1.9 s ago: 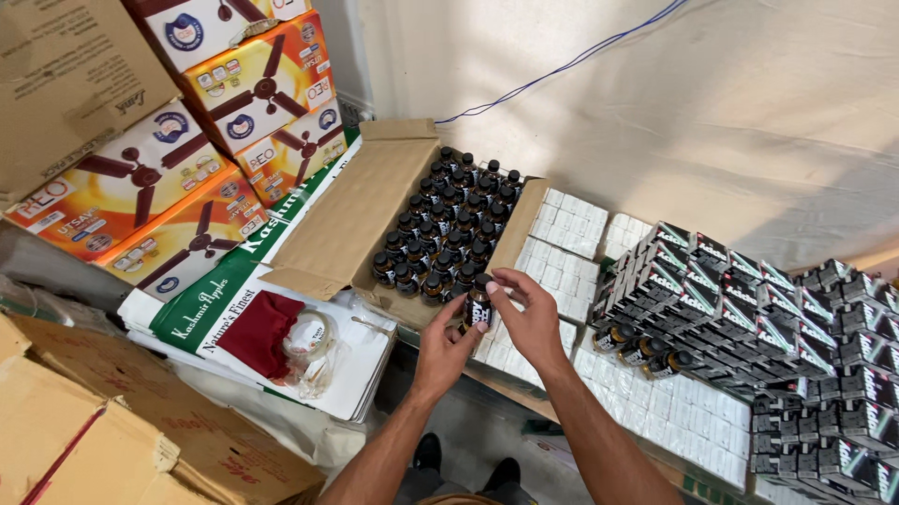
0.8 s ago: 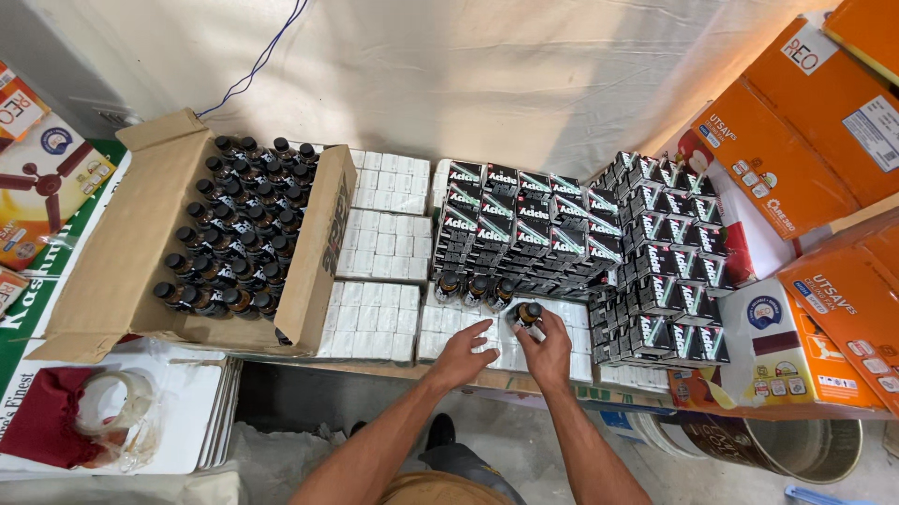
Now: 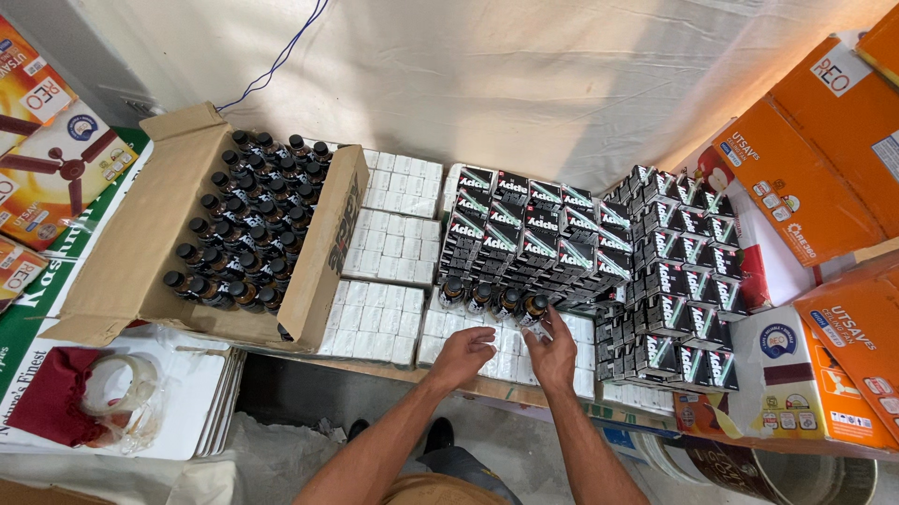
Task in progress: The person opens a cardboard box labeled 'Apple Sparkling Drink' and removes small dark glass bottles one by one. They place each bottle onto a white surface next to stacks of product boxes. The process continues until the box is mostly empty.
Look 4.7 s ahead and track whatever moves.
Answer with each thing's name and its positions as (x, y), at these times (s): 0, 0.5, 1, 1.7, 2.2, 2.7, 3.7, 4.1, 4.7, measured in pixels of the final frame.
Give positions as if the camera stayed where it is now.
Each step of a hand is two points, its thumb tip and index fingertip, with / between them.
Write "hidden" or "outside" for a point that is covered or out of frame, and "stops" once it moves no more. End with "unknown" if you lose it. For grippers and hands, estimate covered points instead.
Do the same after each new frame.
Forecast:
small dark glass bottle: (287, 330) (287, 330) (276, 337) (289, 331) (285, 333) (280, 338) (409, 339) (506, 363) (565, 317)
left hand: (493, 351)/(494, 330) (406, 354)/(414, 340) (249, 348)/(258, 335) (272, 341)/(274, 322) (270, 343)/(274, 323) (273, 344)/(274, 326) (396, 361)/(400, 323) (495, 380)/(497, 346) (561, 356)/(551, 322)
right hand: (523, 332)/(547, 307) (435, 346)/(434, 332) (261, 328)/(250, 319) (290, 328)/(291, 320) (268, 335)/(282, 321) (272, 337)/(277, 327) (400, 362)/(411, 326) (500, 378)/(518, 352) (555, 330)/(575, 309)

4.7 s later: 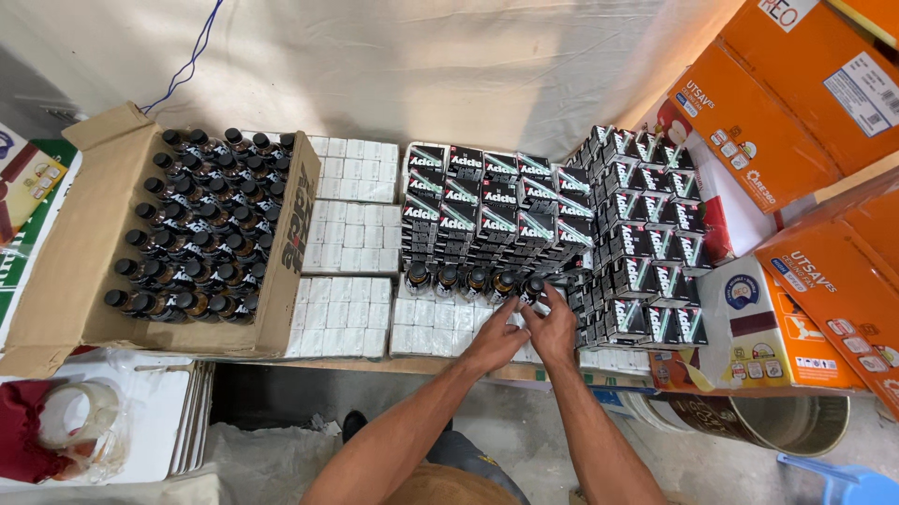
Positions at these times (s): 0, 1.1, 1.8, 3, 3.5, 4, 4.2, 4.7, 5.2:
small dark glass bottle: hidden hidden (216, 319) (176, 312) (328, 308) (496, 335) (533, 326) (549, 289) (551, 288)
left hand: (528, 332)/(517, 298) (433, 329)/(443, 308) (193, 327)/(209, 313) (184, 324)/(168, 287) (323, 329)/(330, 294) (478, 360)/(479, 329) (529, 352)/(519, 327) (509, 333)/(500, 314) (495, 331)/(490, 314)
right hand: (522, 306)/(540, 282) (452, 324)/(452, 316) (205, 299)/(198, 294) (180, 292)/(194, 267) (326, 321)/(334, 287) (486, 348)/(510, 324) (521, 330)/(549, 313) (535, 299)/(565, 284) (540, 304)/(571, 288)

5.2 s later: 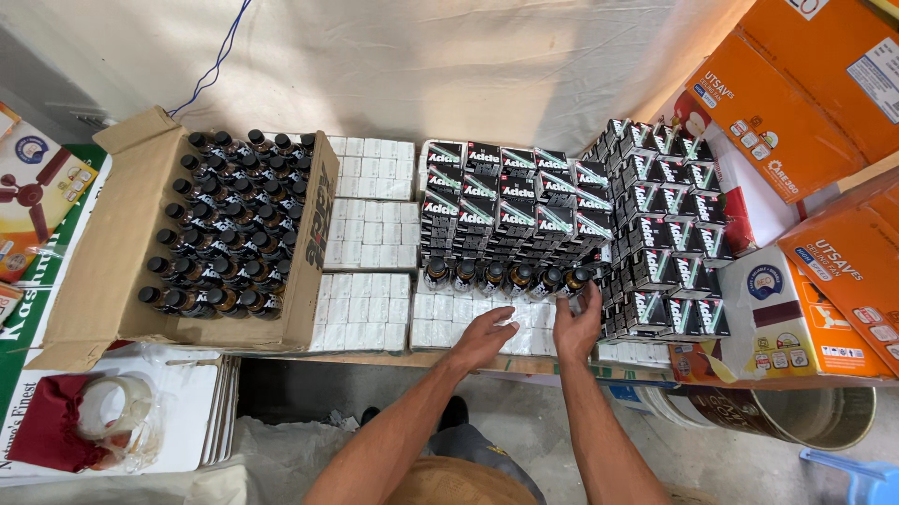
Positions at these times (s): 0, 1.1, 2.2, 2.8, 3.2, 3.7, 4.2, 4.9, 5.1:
small dark glass bottle: hidden (244, 293) (223, 281) (383, 286) (433, 316) (434, 301) stops
left hand: (517, 324)/(511, 309) (244, 309)/(254, 299) (203, 287)/(205, 266) (381, 300)/(370, 274) (425, 328)/(418, 303) (429, 318)/(418, 293) (421, 322)/(411, 297) (238, 317)/(250, 307) (216, 304)/(224, 280)
right hand: (562, 298)/(593, 282) (260, 288)/(249, 276) (188, 269)/(213, 258) (387, 316)/(396, 273) (428, 331)/(440, 301) (429, 318)/(447, 291) (439, 323)/(453, 300) (260, 288)/(260, 280) (235, 263)/(222, 249)

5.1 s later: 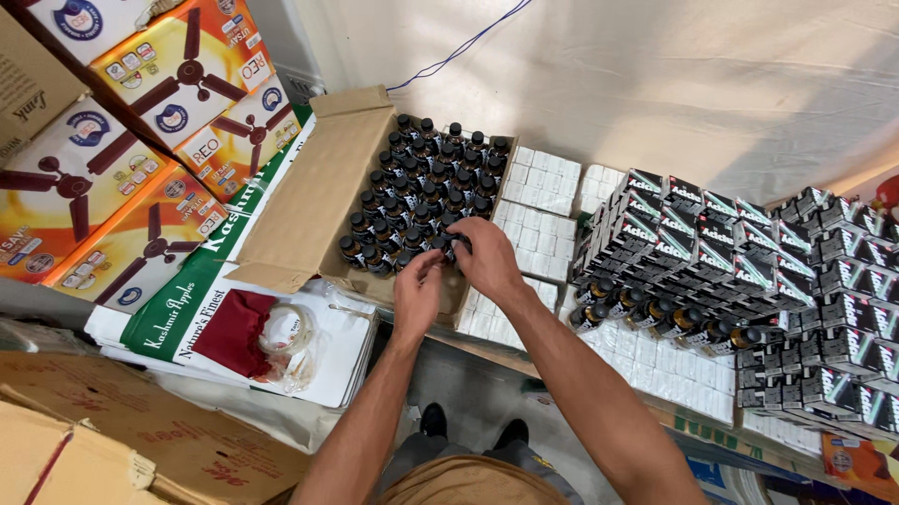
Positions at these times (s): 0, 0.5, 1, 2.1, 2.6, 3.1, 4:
small dark glass bottle: (457, 248) (456, 260) (462, 247) (630, 359) (625, 339) (624, 331) (620, 330)
left hand: (434, 268)/(440, 249) (470, 280)/(460, 256) (464, 264)/(456, 237) (634, 366)/(635, 342) (644, 371)/(623, 331) (636, 365)/(614, 330) (564, 323)/(563, 304)
right hand: (458, 237)/(449, 222) (463, 260)/(455, 249) (454, 243)/(460, 223) (625, 370)/(638, 346) (619, 354)/(635, 326) (616, 345)/(636, 320) (537, 319)/(539, 331)

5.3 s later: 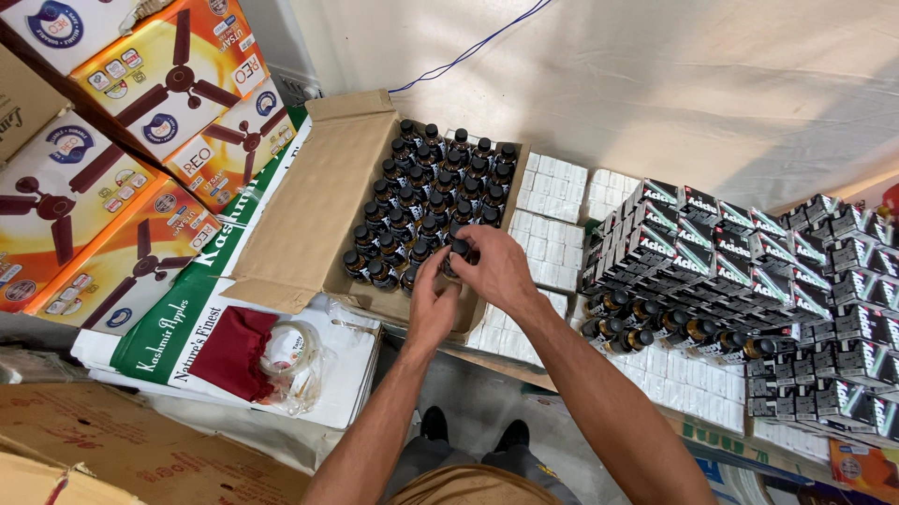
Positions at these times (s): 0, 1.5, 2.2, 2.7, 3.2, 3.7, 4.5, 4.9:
small dark glass bottle: (457, 258) (664, 385) (661, 352) stops
small dark glass bottle: hidden (412, 282) (412, 282) (412, 282) (412, 282) (412, 282) (426, 280) (494, 283)
left hand: (457, 283)/(449, 249) (673, 409)/(658, 375) (665, 394)/(657, 364) (630, 383)/(634, 379) (554, 355)/(563, 349) (413, 302)/(419, 292) (432, 296)/(412, 265) (504, 306)/(487, 270)
right hand: (449, 254)/(455, 236) (661, 402)/(677, 370) (652, 368)/(682, 346) (666, 397)/(659, 389) (567, 342)/(563, 343) (427, 280)/(419, 266) (424, 279)/(437, 237) (504, 284)/(502, 260)

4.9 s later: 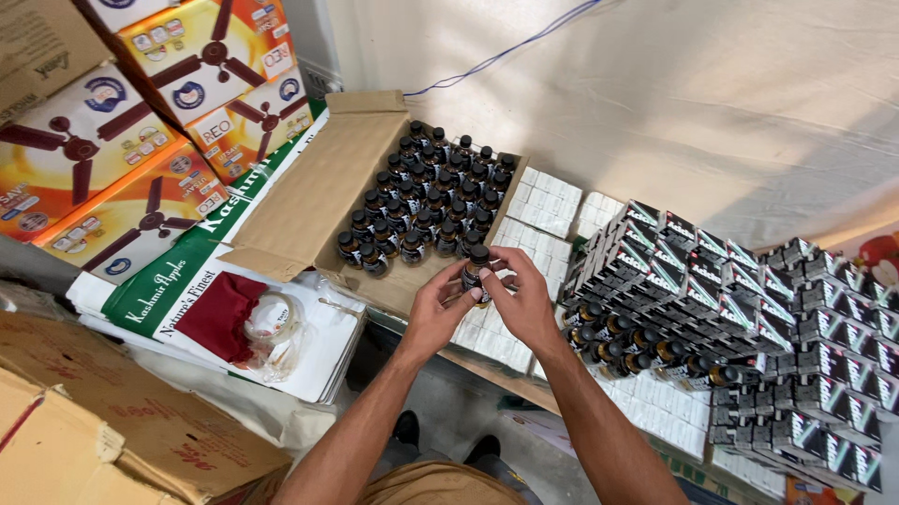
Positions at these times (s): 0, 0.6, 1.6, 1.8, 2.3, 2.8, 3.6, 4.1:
small dark glass bottle: (476, 275) (583, 355) (657, 384) stops
small dark glass bottle: hidden hidden hidden hidden hidden (482, 249) (461, 233) (460, 238)
left hand: (481, 293)/(470, 260) (585, 367)/(588, 337) (670, 431)/(653, 389) (666, 424)/(652, 385) (637, 406)/(636, 386) (557, 340)/(568, 326) (461, 251)/(457, 238) (455, 259)/(453, 240)
right hand: (483, 271)/(484, 250) (577, 380)/(600, 346) (642, 396)/(666, 380) (642, 395)/(668, 379) (650, 407)/(650, 402) (563, 346)/(562, 343) (469, 246)/(462, 238) (459, 235)/(457, 225)

